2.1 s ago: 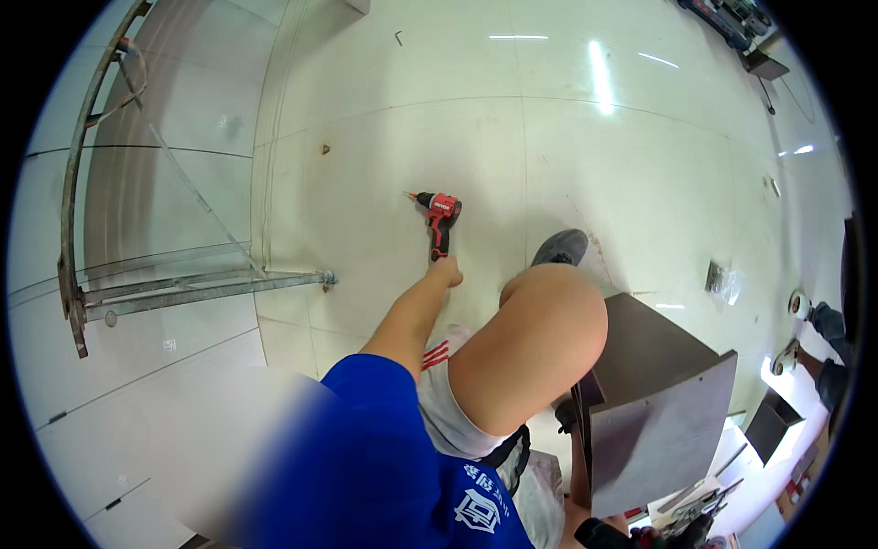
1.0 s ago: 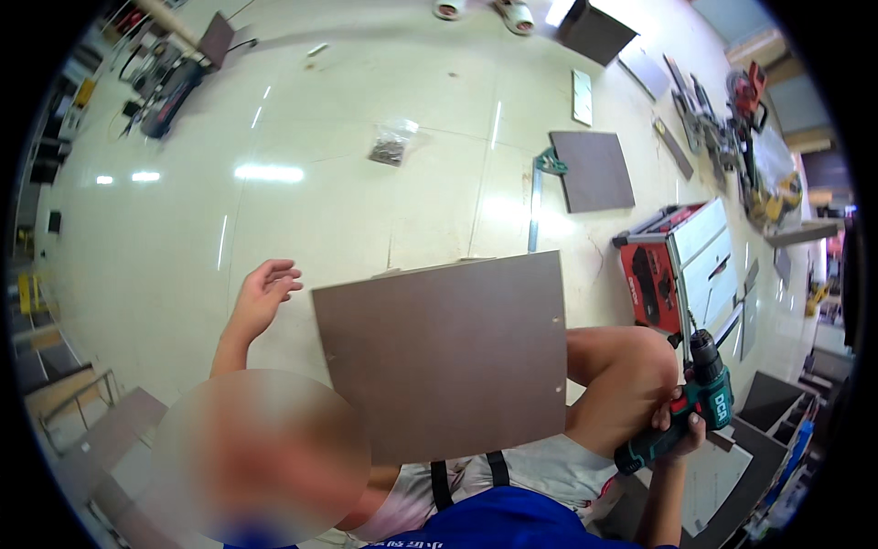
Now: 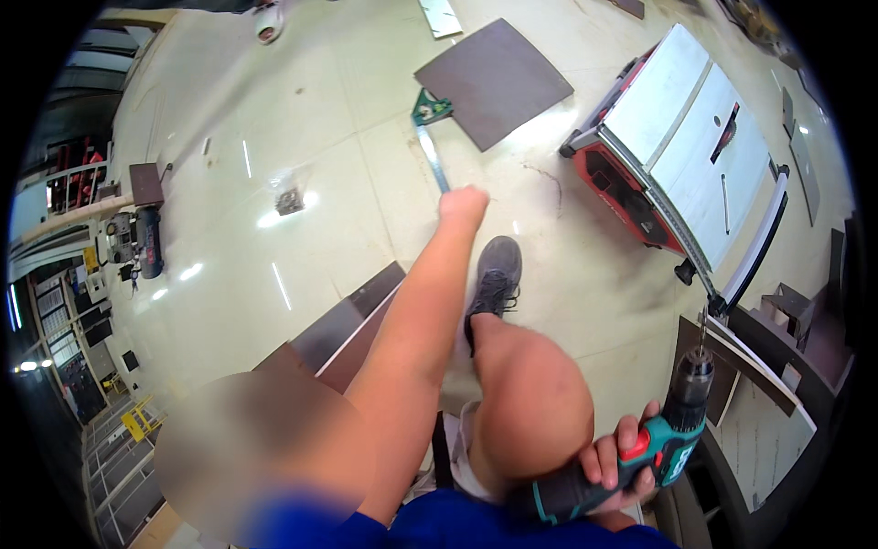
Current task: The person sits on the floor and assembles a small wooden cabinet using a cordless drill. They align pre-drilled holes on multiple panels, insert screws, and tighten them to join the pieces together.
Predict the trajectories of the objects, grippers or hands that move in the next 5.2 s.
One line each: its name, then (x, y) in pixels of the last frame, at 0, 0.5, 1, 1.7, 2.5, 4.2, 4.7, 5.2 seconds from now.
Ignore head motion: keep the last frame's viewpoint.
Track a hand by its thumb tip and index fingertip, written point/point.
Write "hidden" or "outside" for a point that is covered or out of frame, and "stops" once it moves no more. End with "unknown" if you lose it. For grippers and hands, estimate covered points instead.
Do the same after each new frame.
green and black cordless drill: (656, 450) (677, 430) (652, 447) outside outside (280, 532) (266, 521) (264, 520)
left hand: (468, 202)/(471, 203) (456, 229)/(455, 231) (485, 103)/(480, 100) outside (296, 488)/(304, 489) (299, 469)/(293, 469) (304, 502)/(306, 497) (326, 455)/(343, 448)
right hand: (652, 473)/(655, 397) (680, 449)/(671, 388) (635, 470)/(656, 390) outside outside/(362, 525) (290, 548)/(269, 505) (279, 546)/(264, 508) (276, 540)/(261, 499)

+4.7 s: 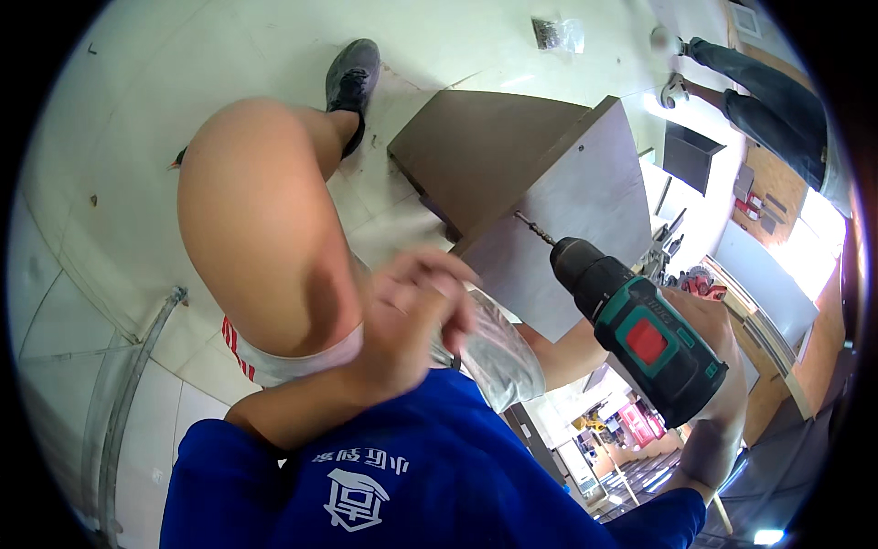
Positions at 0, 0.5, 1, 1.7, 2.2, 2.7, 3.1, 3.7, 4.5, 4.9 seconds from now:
green and black cordless drill: (641, 334) (645, 332) (658, 345) (651, 351) (633, 361) (657, 339) (660, 339) (657, 337) (648, 340) (645, 335)
left hand: (455, 275)/(475, 271) (455, 215)/(476, 232) (479, 220)/(499, 229) (480, 220)/(500, 229) (481, 221)/(501, 229) (479, 221)/(498, 226) stops
right hand: (635, 382)/(633, 305) (639, 371)/(635, 290) (639, 358)/(639, 286) (636, 350)/(639, 302) (621, 363)/(627, 291) (636, 356)/(632, 280) (640, 354)/(634, 283) (638, 348)/(642, 308) (633, 352)/(628, 283) (631, 348)/(623, 276)

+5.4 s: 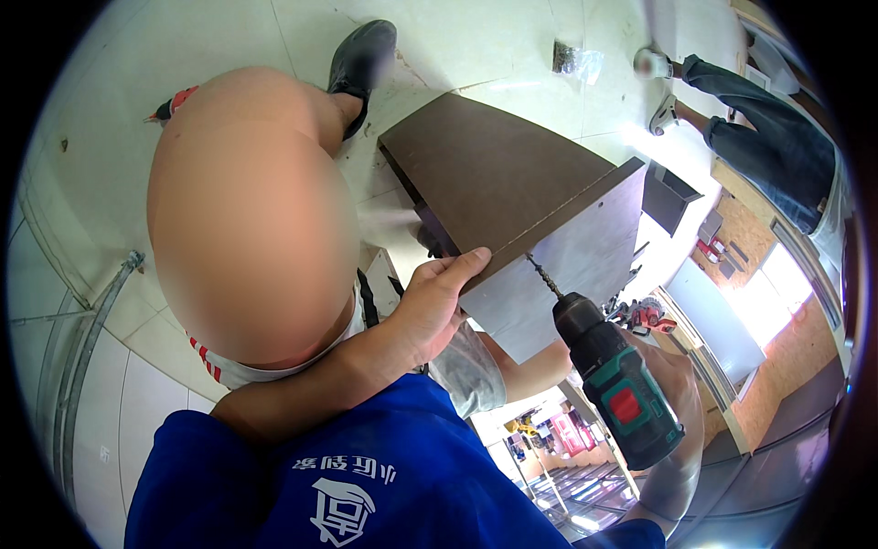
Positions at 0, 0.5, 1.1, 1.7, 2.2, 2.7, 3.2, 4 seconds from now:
right hand: (608, 393)/(614, 332) (607, 389)/(611, 331) (607, 386)/(609, 332) (604, 386)/(608, 330) (605, 388)/(608, 325) (606, 382)/(607, 322) (601, 382)/(605, 319) (601, 385)/(604, 314)

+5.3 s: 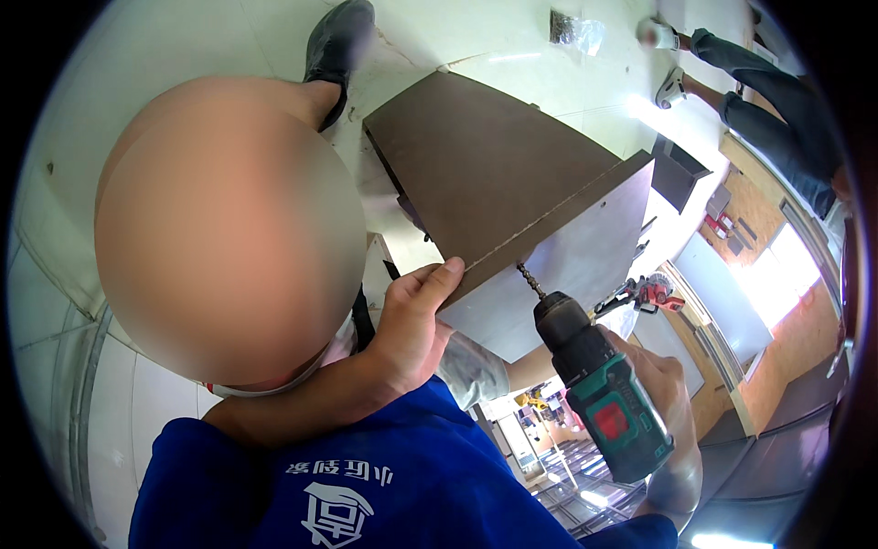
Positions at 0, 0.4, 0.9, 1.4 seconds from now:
green and black cordless drill: (604, 393) (599, 389) (587, 402) (588, 417)
right hand: (589, 394)/(601, 332) (587, 393)/(596, 331) (584, 400)/(590, 344) (576, 420)/(581, 358)

